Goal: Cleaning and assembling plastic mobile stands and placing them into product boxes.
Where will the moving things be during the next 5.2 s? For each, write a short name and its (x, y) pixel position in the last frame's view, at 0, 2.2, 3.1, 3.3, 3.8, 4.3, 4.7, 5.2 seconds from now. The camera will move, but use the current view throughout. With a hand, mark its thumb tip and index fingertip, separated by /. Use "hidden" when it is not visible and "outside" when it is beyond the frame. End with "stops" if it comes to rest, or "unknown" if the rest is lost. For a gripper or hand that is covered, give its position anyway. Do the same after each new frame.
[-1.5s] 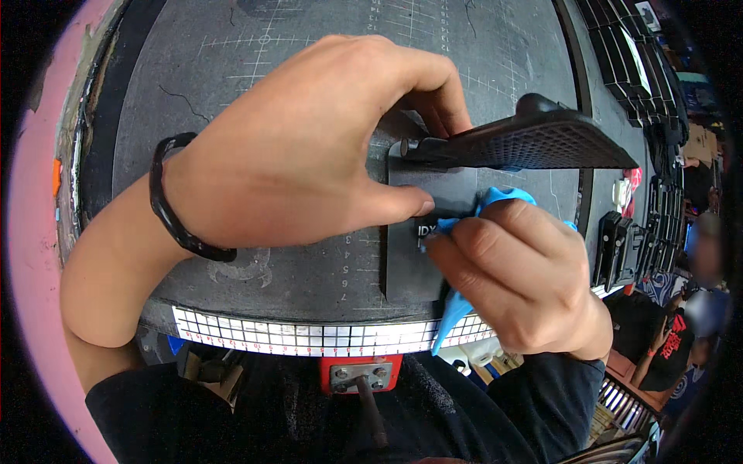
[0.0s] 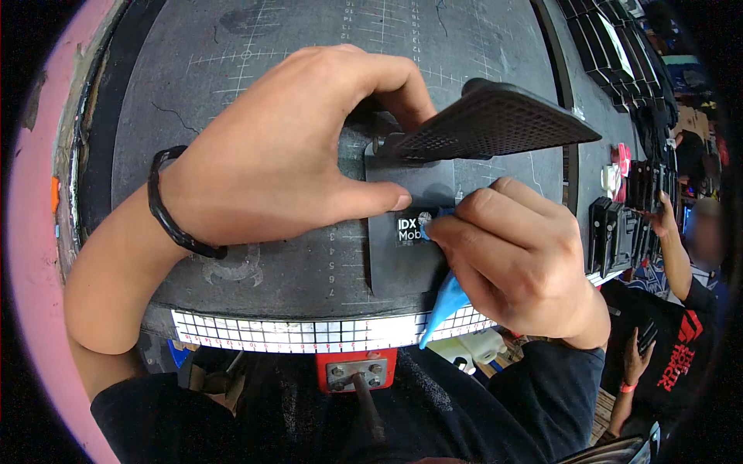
blue cleaning cloth: (450, 292) (439, 304) (436, 289) (440, 287) (554, 204) stops
left hand: (383, 199)/(415, 101) (383, 194)/(411, 107) (376, 199)/(408, 110) (375, 190)/(410, 105) (370, 179)/(402, 115) (351, 190)/(419, 82) (349, 193)/(414, 75) (353, 190)/(416, 62)
right hand: (460, 245)/(444, 225) (450, 248)/(434, 228) (446, 241)/(430, 222) (445, 231)/(433, 214) (497, 225)/(491, 202) (440, 235)/(434, 234) (438, 248)/(423, 240) (437, 234)/(424, 228)

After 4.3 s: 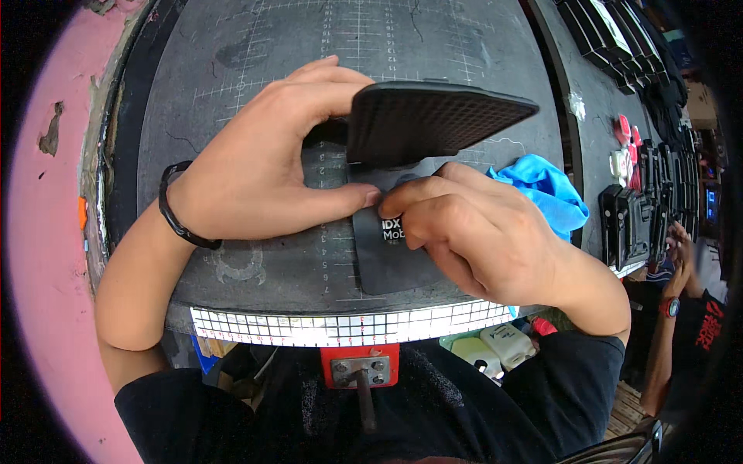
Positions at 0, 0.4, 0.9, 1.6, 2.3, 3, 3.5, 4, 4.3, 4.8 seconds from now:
left hand: (347, 197)/(395, 91) (346, 200)/(390, 85) (350, 196)/(391, 73) (350, 182)/(388, 113) (345, 183)/(392, 108) (353, 197)/(389, 122) (356, 204)/(381, 117) (372, 214)/(389, 112) (360, 207)/(385, 111) (370, 206)/(386, 100)
right hand: (433, 233)/(419, 231) (432, 246)/(408, 237) (430, 233)/(403, 225) (411, 221)/(401, 204) (401, 220)/(397, 203) (405, 227)/(400, 211) (406, 229)/(406, 212) (415, 235)/(416, 218) (421, 236)/(421, 222) (425, 247)/(423, 223)

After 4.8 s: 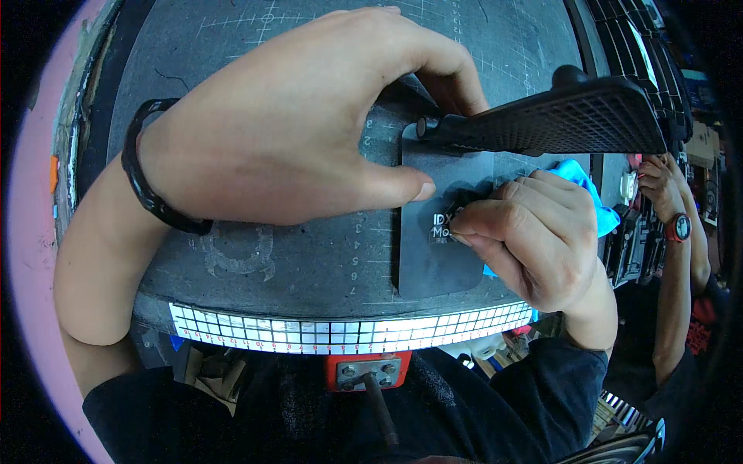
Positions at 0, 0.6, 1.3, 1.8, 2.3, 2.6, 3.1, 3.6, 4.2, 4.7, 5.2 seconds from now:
blue cleaning cloth: (590, 195) (590, 195) (590, 195) (590, 195) (590, 195) (590, 195) (577, 194) (575, 184) (566, 177) (538, 169) (546, 173)
left hand: (424, 192)/(460, 73) (421, 201)/(454, 72) (395, 189)/(449, 84) (369, 177)/(416, 74) (364, 182)/(441, 80) (394, 200)/(465, 106) (407, 194)/(462, 104) (412, 189)/(471, 105) (422, 201)/(473, 111) (428, 180)/(495, 102) (430, 178)/(485, 99)
right hand: (467, 245)/(471, 219) (472, 247)/(475, 223) (469, 239)/(474, 224) (456, 210)/(456, 194) (481, 216)/(502, 197) (518, 251)/(529, 227) (485, 244)/(481, 217) (470, 256)/(467, 227) (474, 252)/(466, 219) (475, 259)/(462, 227) (476, 256)/(462, 228)

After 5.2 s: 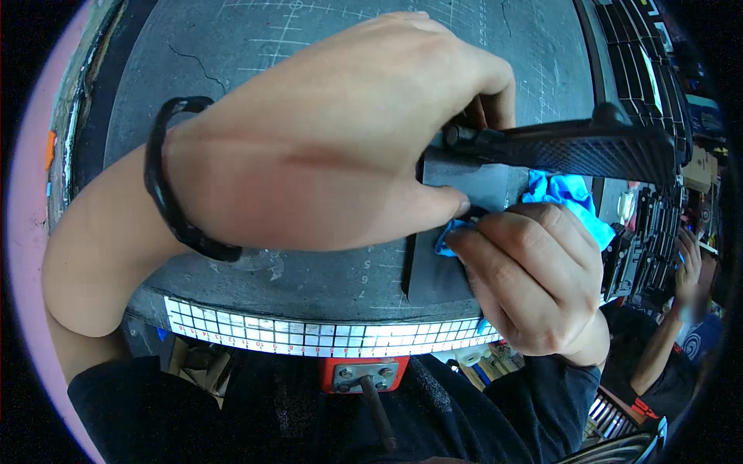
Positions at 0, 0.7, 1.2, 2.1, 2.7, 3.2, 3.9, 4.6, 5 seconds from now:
blue cleaning cloth: (562, 196) (564, 203) (567, 205) (563, 197) (570, 207) (575, 205) stops
left hand: (444, 188)/(509, 116) (438, 190)/(513, 107) (438, 186)/(513, 100) (453, 195)/(517, 114) (438, 199)/(511, 112) (418, 190)/(490, 111) (460, 201)/(521, 114) (445, 199)/(512, 111) (425, 191)/(484, 106)
right hand: (479, 268)/(471, 240) (475, 272)/(465, 244) (474, 262)/(467, 240) (493, 239)/(492, 228) (483, 261)/(480, 241) (476, 266)/(470, 233) (473, 273)/(466, 238) (489, 245)/(487, 227) (493, 254)/(493, 241)

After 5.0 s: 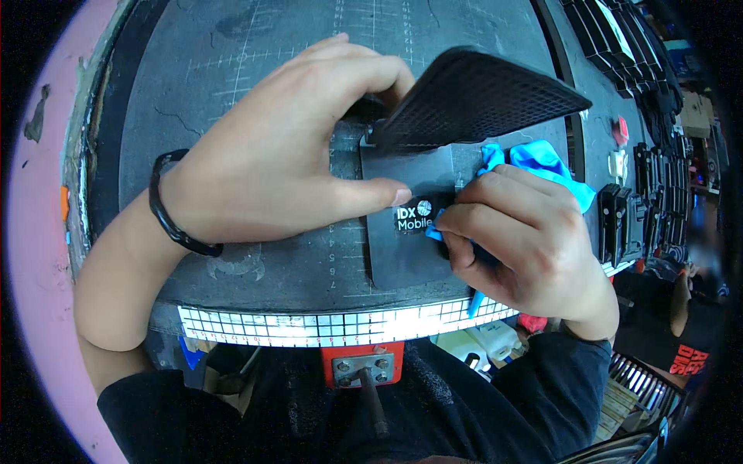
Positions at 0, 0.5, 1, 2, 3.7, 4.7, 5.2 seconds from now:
left hand: (380, 188)/(412, 100) (348, 231)/(409, 105) (342, 243)/(425, 94) (344, 243)/(403, 119) unknown
right hand: (461, 234)/(452, 221) (489, 219)/(480, 207) (431, 246)/(434, 225) (420, 230)/(421, 206) (434, 235)/(427, 221) (439, 225)/(440, 215) (438, 219)/(439, 209)

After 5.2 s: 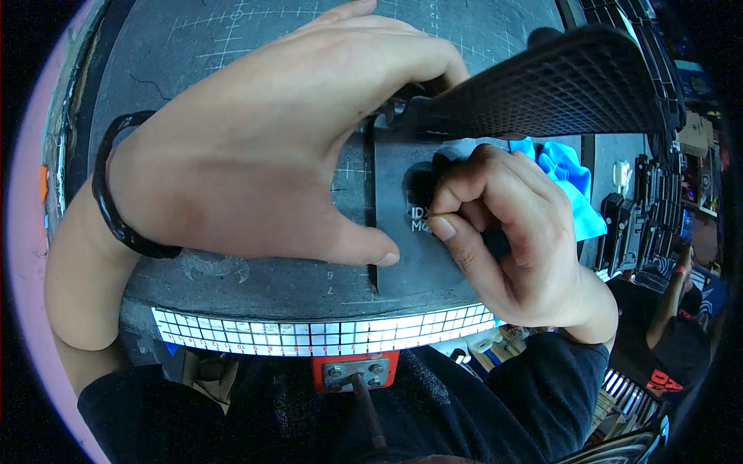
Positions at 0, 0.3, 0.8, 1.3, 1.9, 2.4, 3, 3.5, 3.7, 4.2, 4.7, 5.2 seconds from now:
blue cleaning cloth: (563, 180) (563, 180) (563, 180) (563, 180) (563, 180) (563, 180) (563, 180) (563, 180) (563, 180) (563, 180) (563, 180) (520, 212)
left hand: (333, 219)/(408, 86) (366, 263)/(455, 110) (351, 242)/(412, 109) (319, 212)/(397, 86) (354, 232)/(431, 93) (350, 242)/(433, 88) (342, 236)/(411, 93) (343, 220)/(394, 96) (361, 247)/(428, 124) (331, 236)/(421, 93) (376, 201)/(445, 88) (366, 202)/(452, 63)
right hand: (449, 216)/(454, 205) (427, 242)/(441, 207) (436, 228)/(444, 221) (443, 225)/(453, 218) (443, 218)/(456, 209) (443, 216)/(458, 208) (446, 207)/(462, 203) (440, 276)/(447, 259) (452, 249)/(444, 206) (447, 272)/(446, 255) (484, 258)/(492, 205) (464, 264)/(467, 244)

